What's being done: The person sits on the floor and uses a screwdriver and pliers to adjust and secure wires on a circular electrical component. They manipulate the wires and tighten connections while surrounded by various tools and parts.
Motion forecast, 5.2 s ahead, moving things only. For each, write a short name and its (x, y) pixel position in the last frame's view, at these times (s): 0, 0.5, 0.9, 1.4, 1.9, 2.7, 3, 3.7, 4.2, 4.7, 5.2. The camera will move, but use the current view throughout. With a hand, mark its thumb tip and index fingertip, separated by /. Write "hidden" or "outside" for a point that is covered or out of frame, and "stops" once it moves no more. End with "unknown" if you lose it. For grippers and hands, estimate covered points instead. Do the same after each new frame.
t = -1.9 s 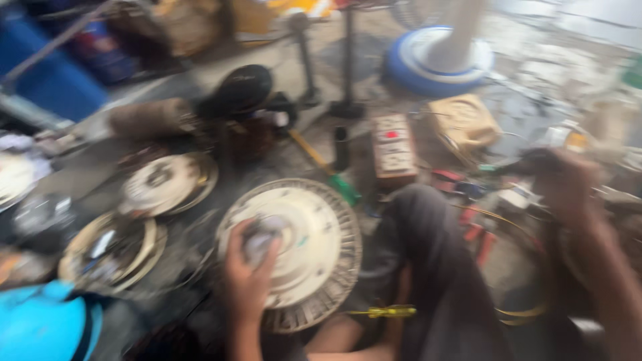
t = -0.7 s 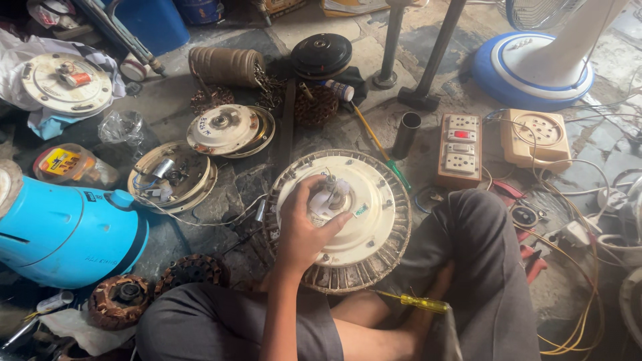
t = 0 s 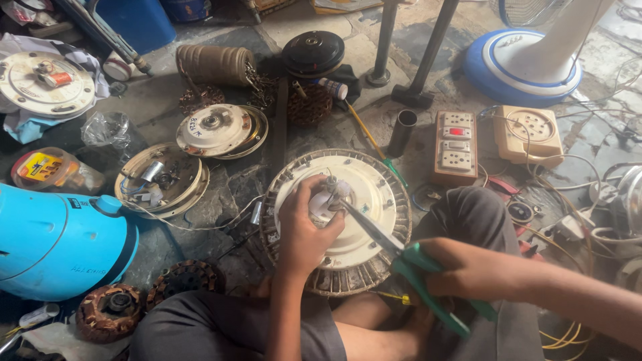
green-handled long-nose pliers: (411, 263) (406, 249) (406, 240) (403, 236) (398, 218) (401, 247) (388, 252) (388, 255) (389, 253) (388, 246) (384, 240)
left hand: (341, 213)/(326, 179) (343, 211)/(326, 180) (343, 212)/(323, 182) (341, 211)/(321, 181) (336, 211)/(319, 179) (321, 200)/(316, 194) (325, 211)/(319, 208) (331, 217)/(326, 210) (332, 219)/(327, 213) (334, 220)/(330, 212) (336, 210)/(329, 195)
right hand: (426, 286)/(410, 265) (421, 272)/(414, 262) (423, 264)/(420, 260) (422, 256)/(423, 258) (415, 241)/(427, 247) (433, 258)/(398, 247) (419, 269)/(382, 264) (416, 267)/(383, 268) (419, 266)/(380, 264) (417, 261)/(382, 259) (404, 249)/(371, 250)

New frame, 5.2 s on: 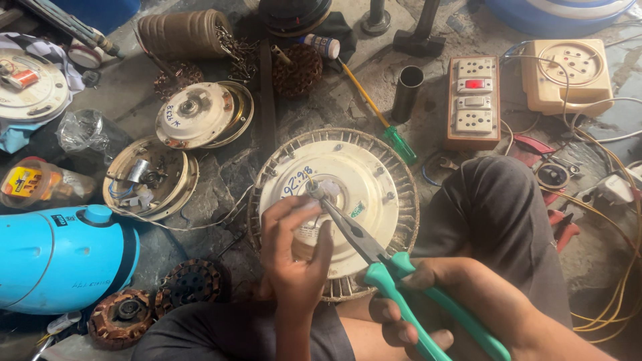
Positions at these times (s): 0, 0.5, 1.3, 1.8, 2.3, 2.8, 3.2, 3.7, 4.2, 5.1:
green-handled long-nose pliers: (388, 271) (399, 266) (383, 289) (393, 279) (409, 288) (506, 254) (502, 243) (503, 236) (492, 232) (493, 233)
left hand: (329, 223)/(316, 209) (323, 211)/(307, 183) (326, 208)/(308, 184) (323, 210)/(308, 185) (325, 208)/(306, 183) (330, 211)/(306, 184) (332, 190)/(312, 177) (326, 189)/(309, 174) (332, 198)/(317, 170) (337, 196)/(311, 186)
right hand: (414, 286)/(372, 282) (437, 276)/(420, 288) (411, 310)/(366, 297) (402, 307)/(391, 254) (427, 318)/(412, 277) (504, 279)/(500, 236) (493, 256)/(511, 215) (494, 252)/(511, 215) (486, 248)/(506, 208) (490, 253)/(502, 213)

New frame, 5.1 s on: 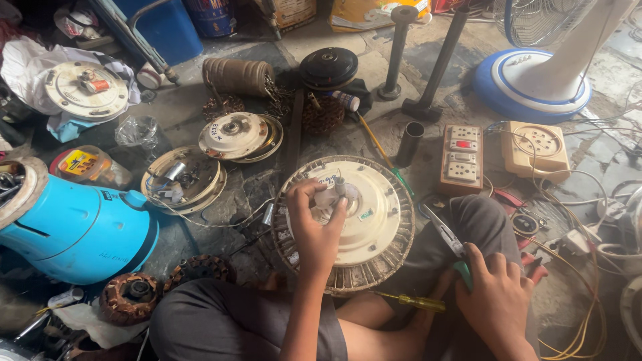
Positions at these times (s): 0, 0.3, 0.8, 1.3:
left hand: (344, 203)/(326, 191) (340, 199)/(334, 209) (325, 201)/(332, 201) (321, 211)/(320, 222)

